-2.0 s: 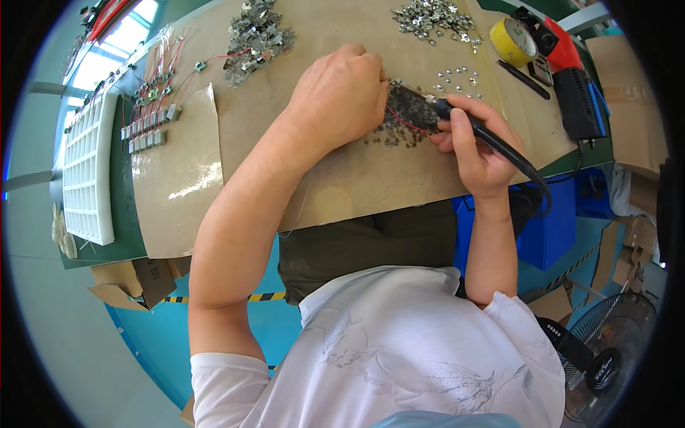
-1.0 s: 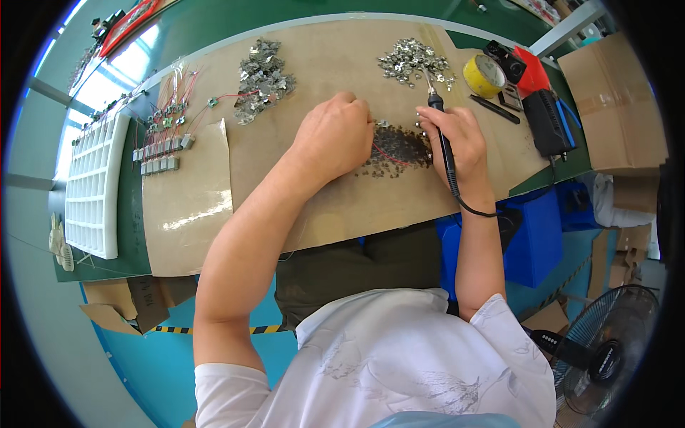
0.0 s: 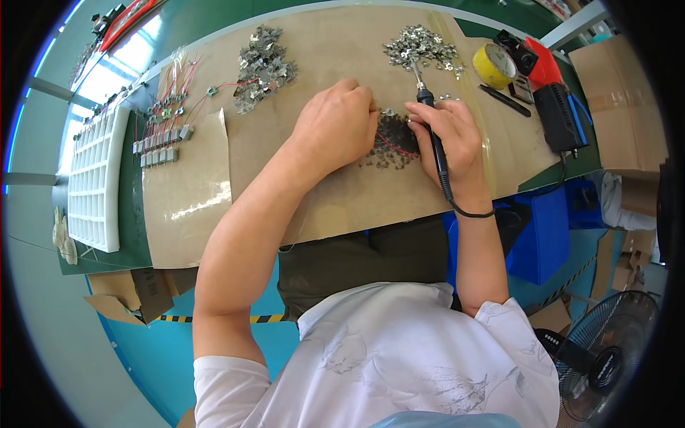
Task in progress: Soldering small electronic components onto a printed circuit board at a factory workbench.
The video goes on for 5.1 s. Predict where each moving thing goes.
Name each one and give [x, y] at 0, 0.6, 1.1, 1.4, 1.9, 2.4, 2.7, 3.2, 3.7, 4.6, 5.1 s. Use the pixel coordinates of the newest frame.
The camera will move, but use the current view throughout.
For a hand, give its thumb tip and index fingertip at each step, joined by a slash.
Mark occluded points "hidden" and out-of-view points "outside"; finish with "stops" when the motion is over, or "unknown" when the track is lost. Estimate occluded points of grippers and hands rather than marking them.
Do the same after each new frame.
black soldering iron: [432, 128] [433, 129] [436, 129] [433, 129] [434, 126] [436, 127] [481, 131] [470, 159] stops
thin solder wire: [301, 223] [300, 222] [294, 192] [298, 194] [306, 198] [304, 200] [324, 194] [327, 206] [321, 212] [301, 245] [301, 244]
small motor with wired green circuit board: [380, 137] [380, 136] [327, 137] [353, 111] [348, 110] [348, 110] [348, 110] [348, 110] [348, 110] [358, 75] [355, 74]
left hand: [371, 114]/[364, 111] [370, 114]/[363, 111] [332, 97]/[326, 93] [350, 80]/[339, 71] [340, 80]/[332, 81] [337, 70]/[328, 74] [386, 105]/[380, 103] [384, 122]/[379, 121] [387, 121]/[381, 118] [389, 121]/[384, 120] [393, 122]/[387, 122]
right hand: [420, 121]/[414, 103] [419, 121]/[413, 104] [422, 121]/[416, 103] [420, 121]/[416, 102] [421, 122]/[414, 102] [421, 121]/[417, 103] [465, 130]/[469, 105] [455, 149]/[455, 139] stops

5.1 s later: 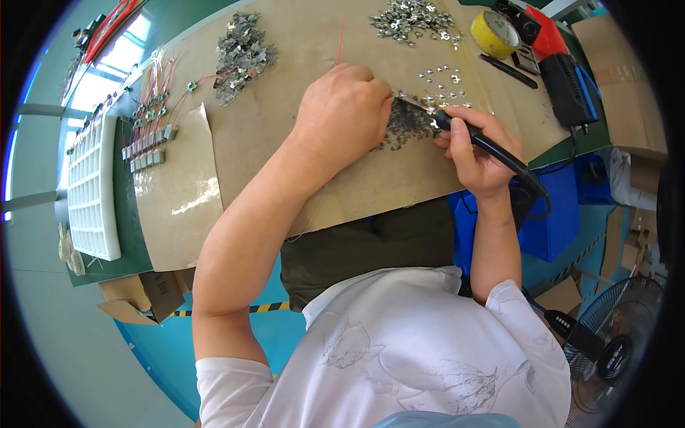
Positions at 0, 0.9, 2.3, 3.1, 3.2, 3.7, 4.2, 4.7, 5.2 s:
black soldering iron: [471, 134] [475, 133] [475, 126] [471, 130] [472, 130] [472, 129] [473, 130] [473, 129] [489, 118]
thin solder wire: [296, 236] [294, 237] [298, 236] [301, 236] [301, 236] [302, 236] [305, 234] [308, 229] [303, 237]
small motor with wired green circuit board: [339, 51] [332, 54] [374, 76] [382, 93] [382, 93] [382, 93] [384, 94] stops
left hand: [385, 99]/[379, 100] [385, 100]/[382, 96] [381, 77]/[379, 66] [379, 95]/[370, 92] [380, 96]/[372, 93] [378, 96]/[372, 92] [381, 99]/[375, 94] stops
right hand: [452, 121]/[451, 111] [456, 119]/[453, 109] [456, 113]/[452, 101] [454, 117]/[448, 107] [455, 116]/[450, 107] [454, 116]/[450, 106] [455, 117]/[451, 106] [455, 117]/[451, 106] [471, 105]/[468, 91]

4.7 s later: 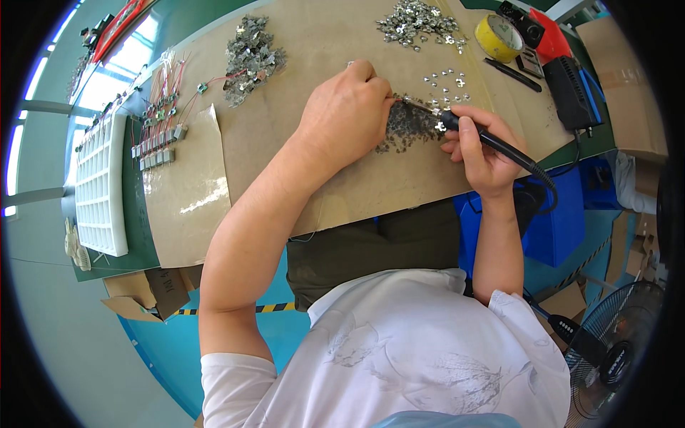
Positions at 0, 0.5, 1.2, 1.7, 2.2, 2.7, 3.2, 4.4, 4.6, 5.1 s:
black soldering iron: [477, 133] [493, 122] [440, 17] [316, 21] [420, 41] [424, 62] [421, 52] [428, 35] [432, 40] [401, 68]
thin solder wire: [315, 230] [309, 237] [326, 227] [340, 214] [325, 223] [308, 239] hidden hidden hidden hidden
small motor with wired green circuit board: [391, 96] [397, 98] hidden hidden hidden [402, 103] [403, 95] outside outside outside
left hand: [388, 101]/[383, 97] [390, 103]/[383, 100] [395, 103]/[387, 102] [396, 103]/[394, 97] [393, 103]/[387, 101] [387, 107]/[386, 102] [370, 64]/[360, 56] outside outside [206, 136]/[196, 139]
right hand: [460, 121]/[456, 110] [476, 109]/[472, 95] [409, 9]/outside [300, 43]/[287, 27] [408, 50]/[388, 32] [407, 60]/[394, 45] [405, 54]/[392, 38] [403, 38]/[405, 13] [403, 47]/[402, 21] [387, 82]/[371, 62]

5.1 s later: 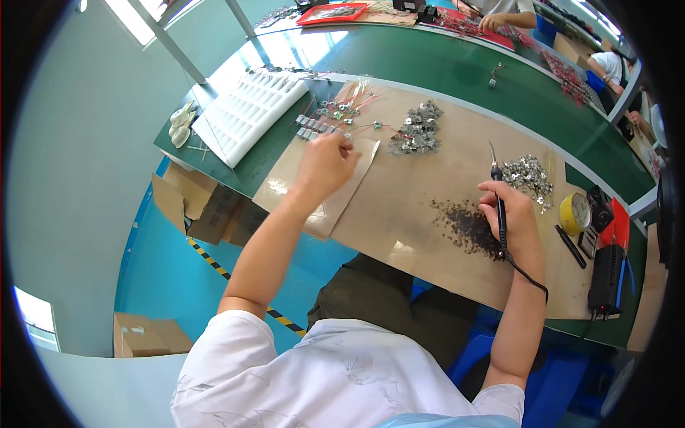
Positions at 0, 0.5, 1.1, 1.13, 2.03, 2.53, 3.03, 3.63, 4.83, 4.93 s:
black soldering iron: [500, 202] [500, 206] [505, 203] [505, 204] [500, 206] [538, 227] [520, 264] [514, 258] stops
thin solder wire: hidden hidden hidden hidden [403, 217] [400, 234] [398, 241] [395, 241] stops
small motor with wired green circuit board: [377, 124] [373, 124] [375, 166] [383, 177] [452, 245] stops
left hand: [359, 156]/[350, 151] [346, 142]/[337, 137] [367, 168]/[369, 158] [376, 185]/[380, 173] [468, 167]/[462, 169] [470, 174]/[462, 176] [468, 195]/[465, 191] [470, 202]/[467, 197] stops
right hand: [486, 207]/[485, 187] [486, 212]/[485, 191] [494, 210]/[490, 190] [494, 210]/[490, 191] [486, 214]/[485, 194] [525, 211]/[533, 185] [514, 249]/[517, 238] [506, 243]/[508, 234] stops

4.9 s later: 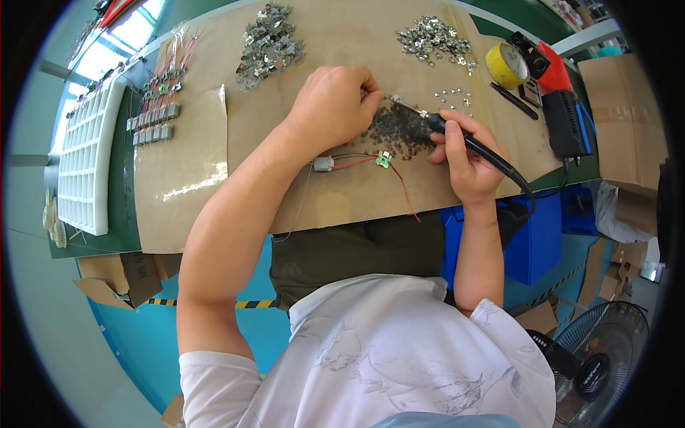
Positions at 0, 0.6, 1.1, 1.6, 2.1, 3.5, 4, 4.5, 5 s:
black soldering iron: [464, 138] [464, 137] [471, 141] [423, 167] [431, 135] [466, 138] [460, 138] stops
thin solder wire: [306, 187] [306, 186] [308, 188] [314, 173] [298, 217] [307, 186] [306, 188] [303, 195] [302, 195]
small motor with wired green circuit board: [383, 159] [383, 159] [383, 159] [385, 158] [385, 140] [375, 114] [379, 112] stops
left hand: [376, 95]/[370, 95] [379, 95]/[370, 92] [381, 91]/[373, 89] [342, 59]/[354, 62] [389, 135]/[390, 130] [375, 93]/[369, 89] stops
right hand: [450, 124]/[444, 110] [446, 124]/[443, 113] [453, 129]/[451, 115] [403, 174]/[399, 150] [405, 142]/[410, 109] [446, 130]/[449, 113] [442, 128]/[441, 115] stops

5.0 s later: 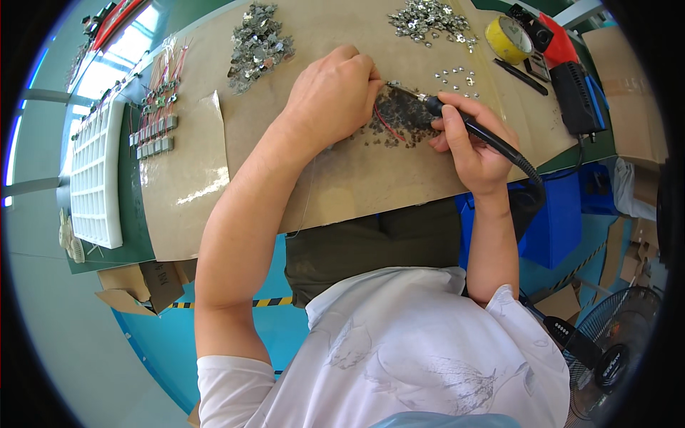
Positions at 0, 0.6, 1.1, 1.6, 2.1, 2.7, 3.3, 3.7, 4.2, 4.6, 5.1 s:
black soldering iron: [464, 121] [484, 119] [474, 112] [453, 109] [445, 110] [447, 112] [442, 110] [478, 111] [500, 133] [495, 139] [492, 138]
thin solder wire: [307, 193] [310, 195] [298, 230] [344, 164] [301, 228] [297, 232] [322, 162] [319, 149] [349, 161] [347, 168] [349, 167]
small motor with wired green circuit board: [378, 101] [378, 103] [377, 104] [380, 108] [382, 113] [377, 103] [356, 92] [356, 92] hidden hidden hidden
left hand: [375, 83]/[368, 80] [376, 84]/[369, 80] [376, 85]/[368, 82] [383, 89]/[376, 86] [374, 87]/[369, 87] [375, 83]/[370, 80] [343, 37]/[333, 37] [371, 6]/[363, 16] [400, 70]/[391, 66] [393, 94]/[387, 89] [394, 95]/[386, 91]
right hand: [445, 111]/[443, 98] [462, 108]/[462, 89] [457, 97]/[454, 81] [435, 96]/[427, 80] [428, 96]/[422, 80] [433, 102]/[427, 85] [431, 98]/[427, 81] [457, 98]/[469, 74] [479, 118]/[480, 108] [477, 124]/[478, 114] [470, 123]/[470, 114]

